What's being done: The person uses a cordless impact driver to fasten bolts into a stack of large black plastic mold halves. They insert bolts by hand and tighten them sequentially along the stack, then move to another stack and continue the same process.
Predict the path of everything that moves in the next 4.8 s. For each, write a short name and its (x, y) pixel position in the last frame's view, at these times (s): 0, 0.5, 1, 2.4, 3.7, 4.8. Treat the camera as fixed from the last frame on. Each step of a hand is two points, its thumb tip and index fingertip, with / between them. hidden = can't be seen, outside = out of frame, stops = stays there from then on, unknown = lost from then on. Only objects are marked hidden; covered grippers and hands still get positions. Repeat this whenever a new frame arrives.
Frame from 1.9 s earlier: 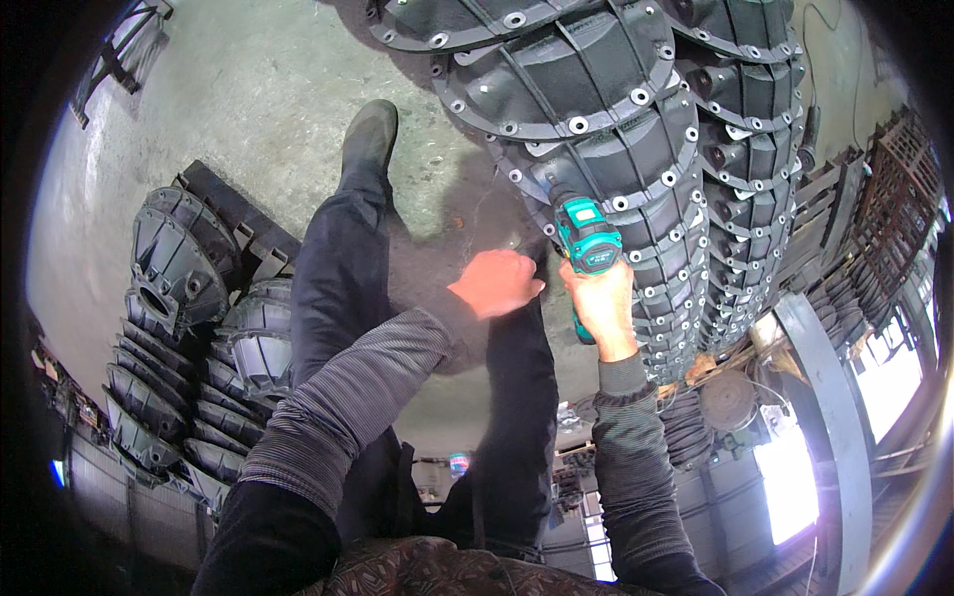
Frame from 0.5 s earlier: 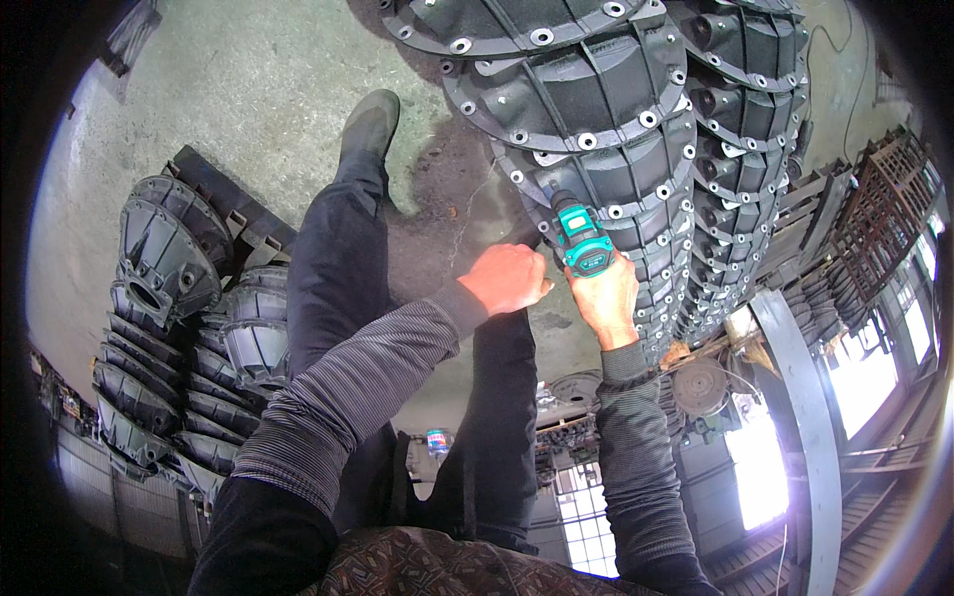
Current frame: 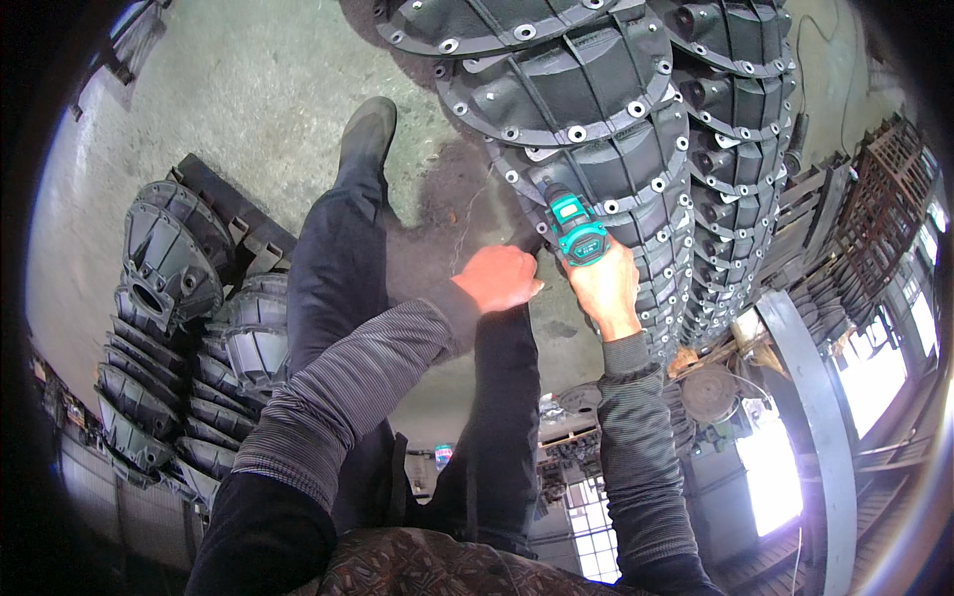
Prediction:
teal cordless impact driver: (577, 231) (575, 231) (694, 217) (727, 159) (718, 153) (710, 90)
left hand: (539, 286)/(516, 278) (532, 283)/(508, 278) (528, 276)/(505, 272) (533, 272)/(511, 269) (527, 278)/(503, 271) (535, 262)/(513, 260)
right hand: (572, 253)/(585, 245) (559, 265)/(571, 274) (656, 232)/(662, 219) (702, 192)/(703, 185) (700, 189)/(700, 193) (672, 112)/(671, 114)

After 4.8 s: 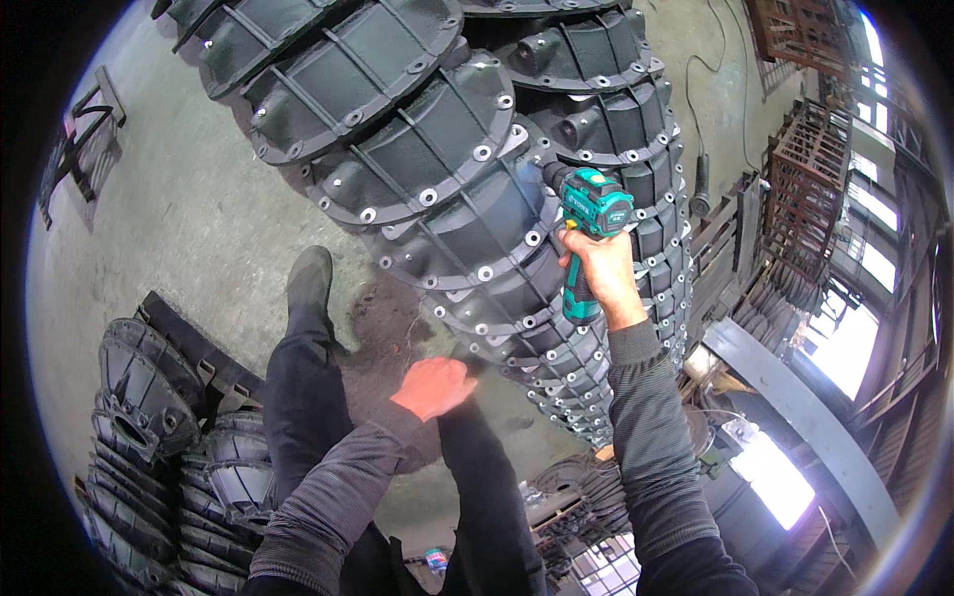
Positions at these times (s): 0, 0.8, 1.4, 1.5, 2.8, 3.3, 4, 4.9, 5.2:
teal cordless impact driver: (593, 201) (610, 186) (601, 184) (602, 182) (556, 255) (482, 293) (468, 273) (404, 320) (390, 326)
left hand: (472, 383)/(453, 384) (474, 369)/(457, 373) (477, 372)/(459, 374) (475, 366)/(464, 369) (451, 371)/(436, 377) (452, 369)/(435, 373) (452, 362)/(436, 369) (323, 297)/(322, 304) (261, 202)/(257, 203)
right hand: (562, 233)/(563, 233) (584, 222)/(586, 218) (584, 227)/(586, 225) (585, 225)/(587, 225) (534, 305)/(533, 285) (464, 333)/(467, 328) (457, 315)/(460, 313) (375, 352)/(379, 338) (360, 352)/(365, 341)

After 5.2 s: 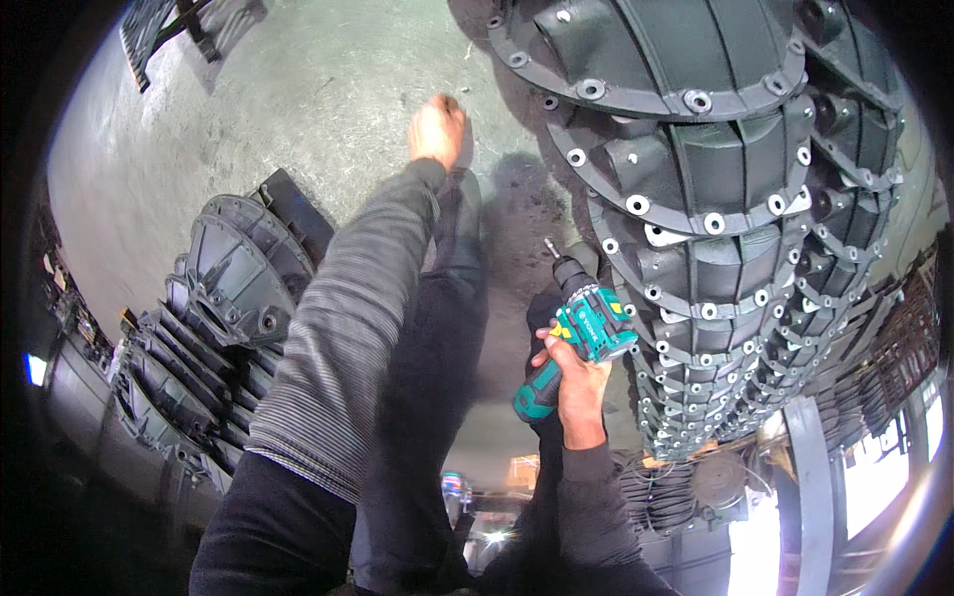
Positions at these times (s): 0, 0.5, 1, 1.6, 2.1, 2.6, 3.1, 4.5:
teal cordless impact driver: (593, 320) (575, 306) (571, 320) (573, 337) (572, 340) (571, 340) (572, 334) (580, 328)
small silver bolt: hidden hidden (615, 255) (643, 261) (644, 254) hidden hidden (646, 256)
left hand: (459, 109)/(451, 107) (459, 101)/(451, 96) (607, 258)/(611, 242) (635, 254)/(637, 246) (633, 252)/(634, 241) (640, 252)/(644, 245) (643, 254)/(645, 248) (632, 254)/(643, 245)
right hand: (551, 337)/(556, 322) (533, 327)/(535, 316) (535, 339)/(530, 334) (539, 358)/(533, 355) (536, 364)/(532, 357) (536, 363)/(533, 356) (534, 359)/(531, 354) (542, 354)/(539, 347)

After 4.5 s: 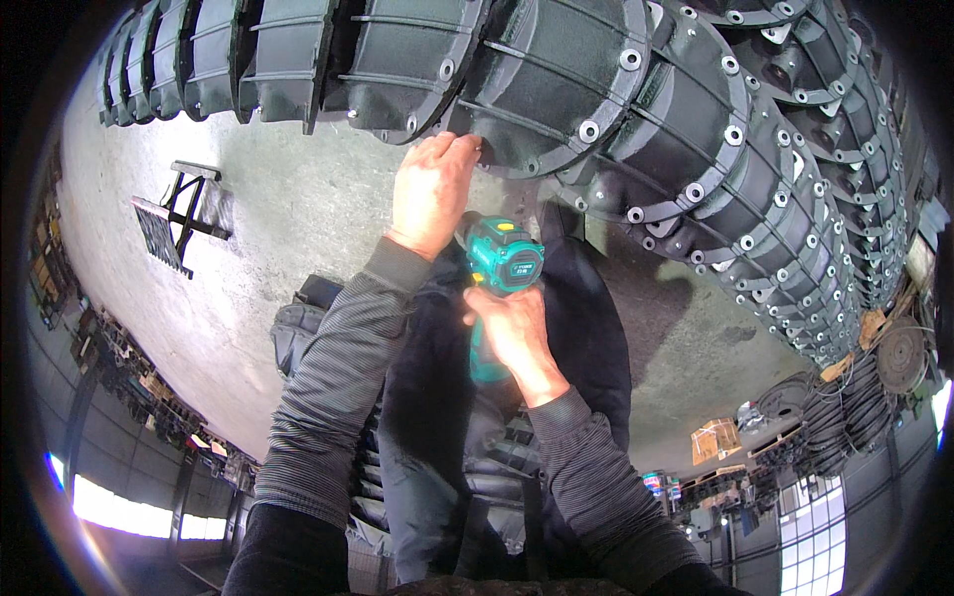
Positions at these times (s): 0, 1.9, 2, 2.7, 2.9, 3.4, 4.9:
teal cordless impact driver: (504, 253) (563, 194) (565, 194) (568, 186) (550, 183) (531, 254) (422, 187)
small silver bolt: (477, 148) (499, 149) (499, 149) (499, 149) hidden hidden hidden
left hand: (476, 156)/(475, 142) (505, 253)/(515, 238) (504, 252)/(514, 237) (494, 255)/(507, 241) (477, 277)/(487, 262) (389, 302)/(400, 288) (341, 237)/(347, 237)
right hand: (470, 296)/(471, 292) (550, 246)/(579, 236) (552, 248)/(583, 237) (559, 242)/(587, 224) (545, 226)/(580, 213) (519, 311)/(546, 283) (405, 227)/(430, 207)

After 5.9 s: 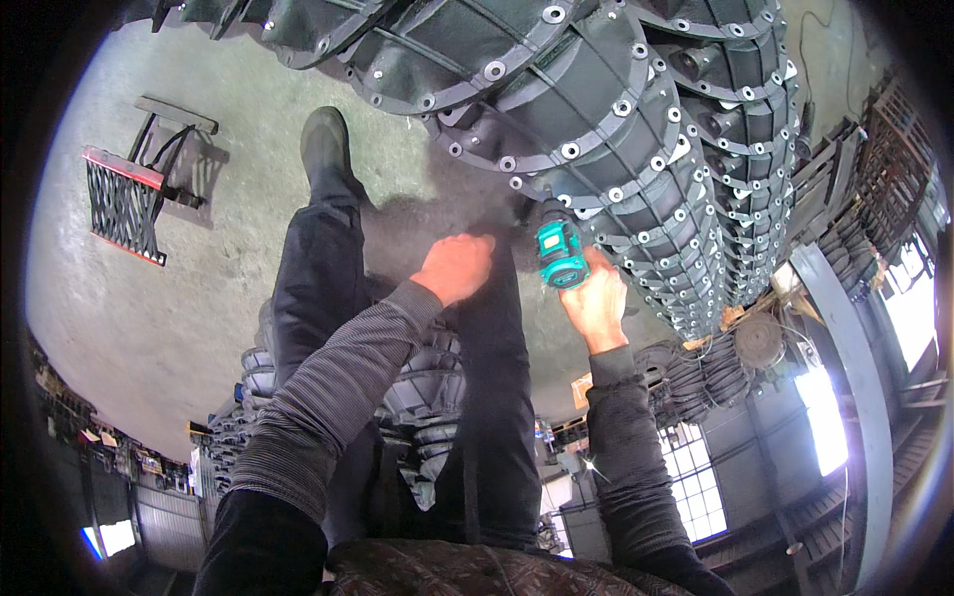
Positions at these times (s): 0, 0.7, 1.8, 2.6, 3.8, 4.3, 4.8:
teal cordless impact driver: (559, 250) (707, 158) (713, 139) (711, 132) (707, 70) (695, 53) (695, 39)
left hand: (482, 259)/(483, 251) (483, 246)/(482, 244) (495, 238)/(488, 241) (496, 244)/(488, 244) (490, 226)/(485, 228) (492, 222)/(487, 222) (493, 219)/(489, 219)
right hand: (565, 274)/(578, 263) (670, 174)/(671, 170) (689, 171)/(687, 170) (686, 163)/(685, 164) (672, 110)/(671, 101) (664, 95)/(664, 91) (680, 88)/(680, 84)

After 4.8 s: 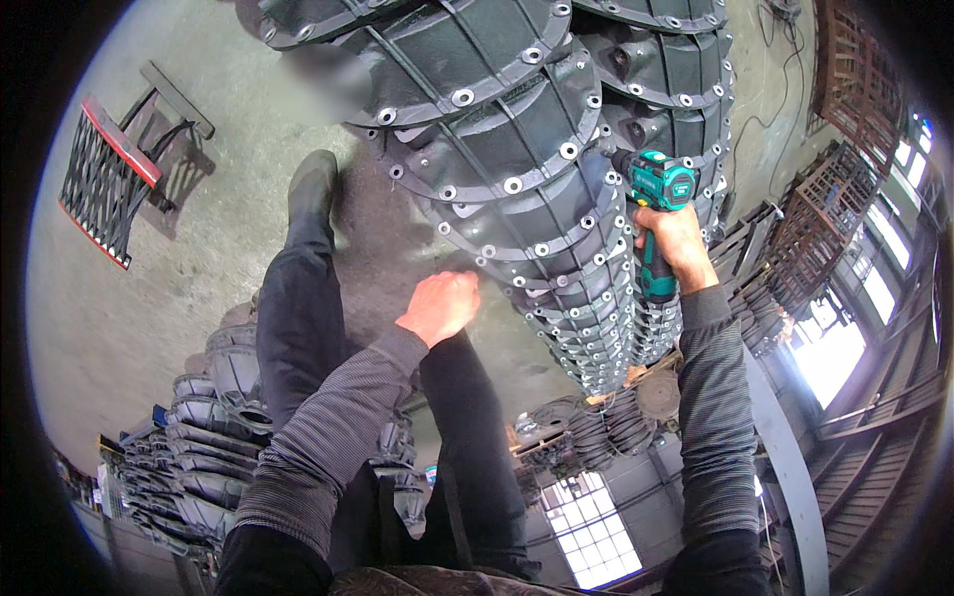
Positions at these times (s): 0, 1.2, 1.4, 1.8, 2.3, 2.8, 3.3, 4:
teal cordless impact driver: (659, 180) (654, 177) (654, 175) (680, 201) (528, 282) (520, 274) (513, 272) (512, 272)
left hand: (471, 294)/(465, 293) (468, 297)/(461, 296) (465, 297)/(460, 296) (464, 299)/(457, 299) stops
right hand: (637, 217)/(637, 212) (637, 211)/(636, 207) (638, 212)/(637, 207) (651, 240)/(650, 233) (512, 315)/(514, 318) (504, 309)/(510, 308) (512, 303)/(524, 289) (512, 302)/(524, 289)

